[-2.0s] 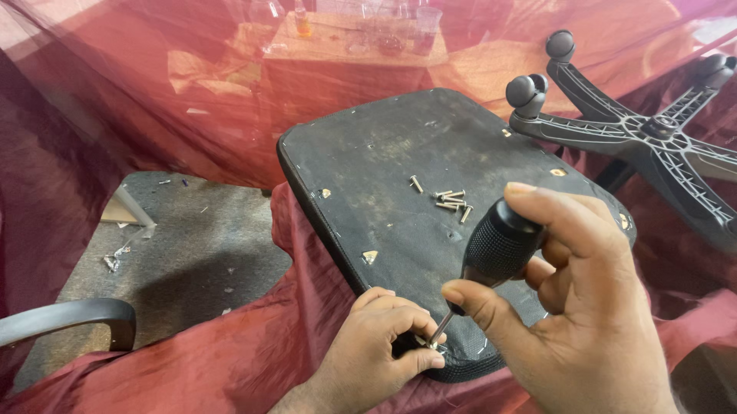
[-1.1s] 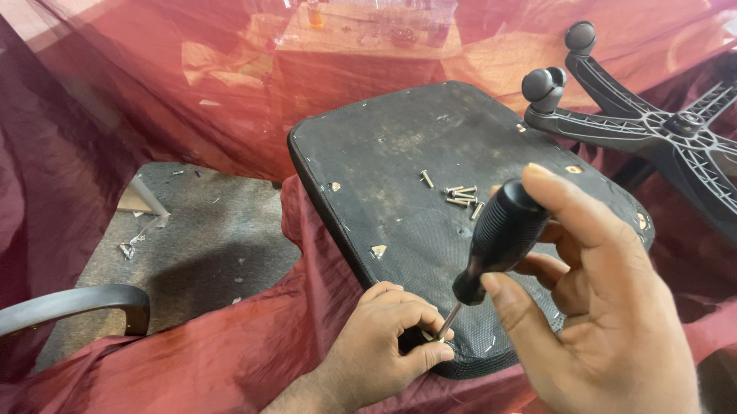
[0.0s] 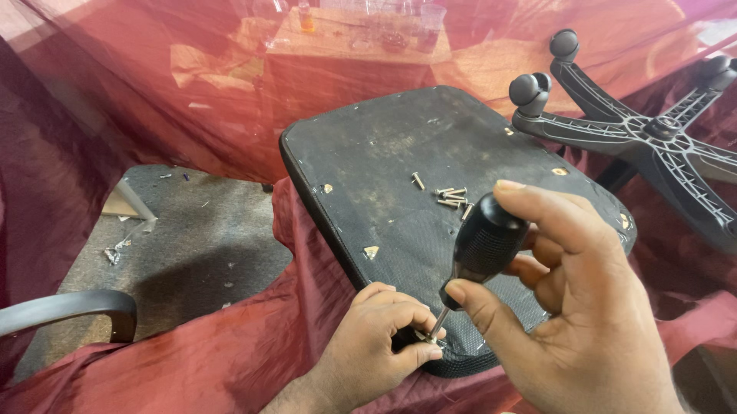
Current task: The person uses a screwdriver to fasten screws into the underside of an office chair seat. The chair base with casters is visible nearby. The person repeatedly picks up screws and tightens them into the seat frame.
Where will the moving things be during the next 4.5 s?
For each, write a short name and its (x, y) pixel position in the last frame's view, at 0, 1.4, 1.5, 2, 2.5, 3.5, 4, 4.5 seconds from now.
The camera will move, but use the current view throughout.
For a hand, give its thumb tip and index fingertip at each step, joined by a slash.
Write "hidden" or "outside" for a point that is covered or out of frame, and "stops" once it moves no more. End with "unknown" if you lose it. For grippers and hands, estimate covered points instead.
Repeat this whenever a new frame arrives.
black-handled screwdriver: (479, 256) (488, 260) (484, 263) (485, 261) (488, 256) (493, 252) (509, 270) (494, 259)
right hand: (461, 289)/(505, 190) (461, 285)/(528, 193) (451, 288)/(520, 191) (454, 291)/(516, 192) (482, 286)/(533, 197) (475, 279)/(533, 192) (471, 276)/(558, 203) (458, 272)/(537, 188)

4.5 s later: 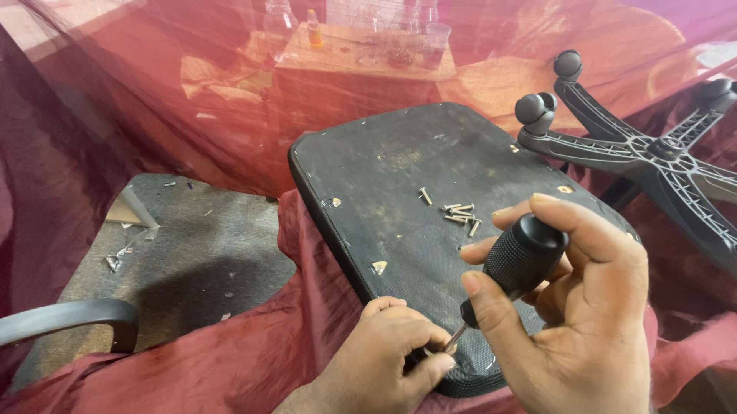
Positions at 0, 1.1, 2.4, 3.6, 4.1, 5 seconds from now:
left hand: (450, 372)/(444, 360) (456, 368)/(441, 357) (455, 378)/(441, 346) (447, 349)/(451, 356) (452, 361)/(436, 356) (447, 355)/(450, 359)
right hand: (469, 285)/(551, 204) (478, 278)/(549, 209) (480, 276)/(526, 208) (480, 279)/(526, 212) (481, 279)/(528, 212) (484, 279)/(539, 213)

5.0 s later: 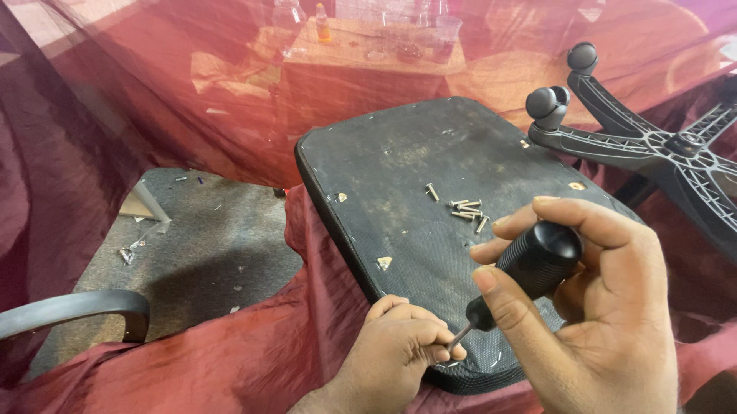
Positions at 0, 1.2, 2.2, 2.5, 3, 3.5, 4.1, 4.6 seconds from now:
left hand: (453, 353)/(455, 357) (456, 350)/(449, 348) (460, 372)/(446, 343) (451, 344)/(447, 345) (452, 354)/(440, 350) (456, 364)/(441, 345) (460, 362)/(442, 340) (446, 347)/(447, 341)
right hand: (489, 278)/(547, 211) (488, 274)/(526, 213) (489, 273)/(526, 213) (487, 274)/(525, 213) (485, 277)/(522, 217) stops

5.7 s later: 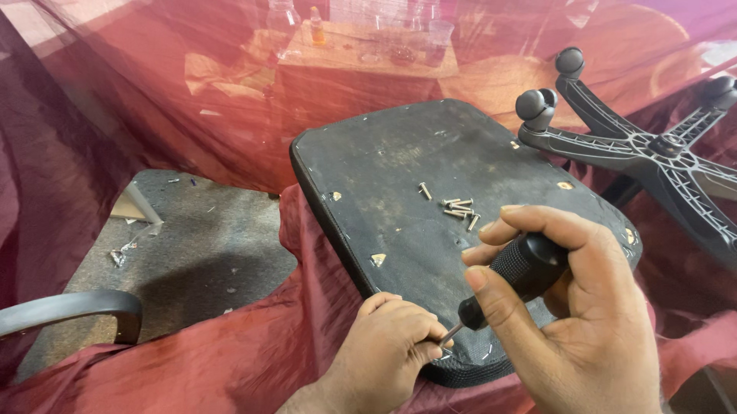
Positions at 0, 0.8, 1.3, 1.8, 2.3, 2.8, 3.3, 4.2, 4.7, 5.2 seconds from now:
black-handled screwdriver: (511, 282) (489, 275) (493, 268) (496, 271) (503, 270) (495, 269) (493, 272) (486, 267) stops
left hand: (442, 353)/(441, 348) (448, 365)/(439, 346) (447, 365)/(440, 345) (450, 369)/(441, 347) (449, 369)/(440, 352) (458, 368)/(434, 341) (443, 348)/(442, 349) (446, 366)/(438, 347) stops
right hand: (478, 279)/(515, 219) (463, 304)/(530, 217) (480, 296)/(533, 217) (487, 304)/(533, 222) (508, 294)/(553, 218) (496, 301)/(536, 218) (472, 293)/(528, 209) (487, 305)/(512, 215) (486, 309)/(515, 213) (483, 305)/(534, 216)

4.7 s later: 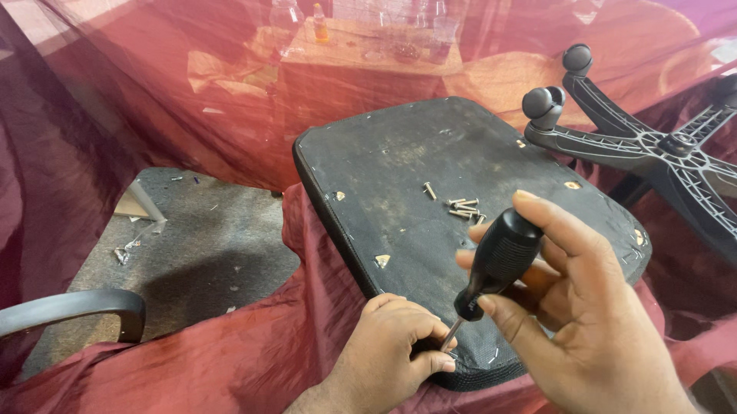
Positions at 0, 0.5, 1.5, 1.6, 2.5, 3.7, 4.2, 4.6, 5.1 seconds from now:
black-handled screwdriver: (492, 268) (494, 267) (489, 276) (494, 275) (495, 275) (499, 267) (507, 275) (504, 293) (523, 255)
left hand: (452, 370)/(443, 351) (450, 369)/(442, 349) (447, 367)/(441, 351) (446, 365)/(440, 349) (445, 361)/(437, 339) (440, 358)/(437, 340) (444, 363)/(442, 351) (442, 367)/(441, 351) (439, 356)/(434, 339)
right hand: (492, 313)/(523, 216) (489, 309)/(543, 218) (480, 312)/(532, 231) (479, 307)/(543, 227) (485, 295)/(547, 216) (507, 271)/(524, 287) (492, 253)/(498, 295) (503, 238)/(498, 278) (568, 187)/(561, 215)

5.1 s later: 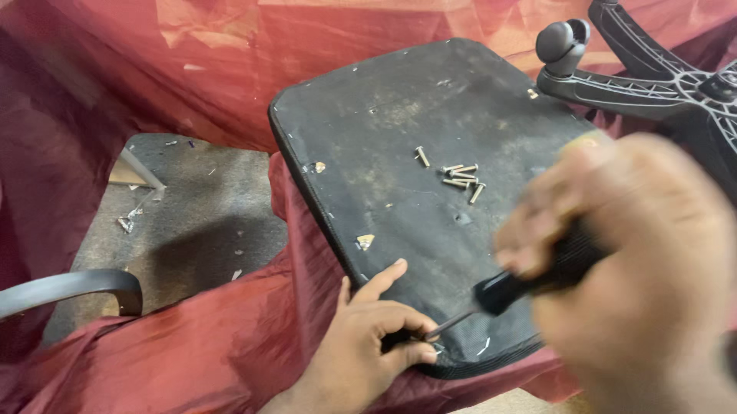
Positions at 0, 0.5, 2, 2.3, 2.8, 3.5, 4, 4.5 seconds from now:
black-handled screwdriver: (541, 269) (690, 210) (628, 191) (654, 143) (658, 109) outside outside (711, 201)
silver screw: (425, 339) (399, 357) hidden hidden hidden hidden hidden hidden
silver screw: (421, 155) (421, 155) (421, 155) (419, 166) (441, 147) (669, 213) (688, 213) (685, 211)
left hand: (432, 360)/(428, 340) (373, 273)/(331, 238) (356, 208)/(334, 179) (384, 187)/(373, 173) (400, 171)/(388, 163) (638, 232)/(647, 227) (658, 234)/(654, 228) (654, 235)/(649, 228)
right hand: (614, 179)/(599, 217) (638, 170)/(668, 167) (571, 180)/(588, 153) (631, 95)/(632, 105) (647, 75)/(634, 96) outside outside/(730, 146) (697, 198)/(680, 197)

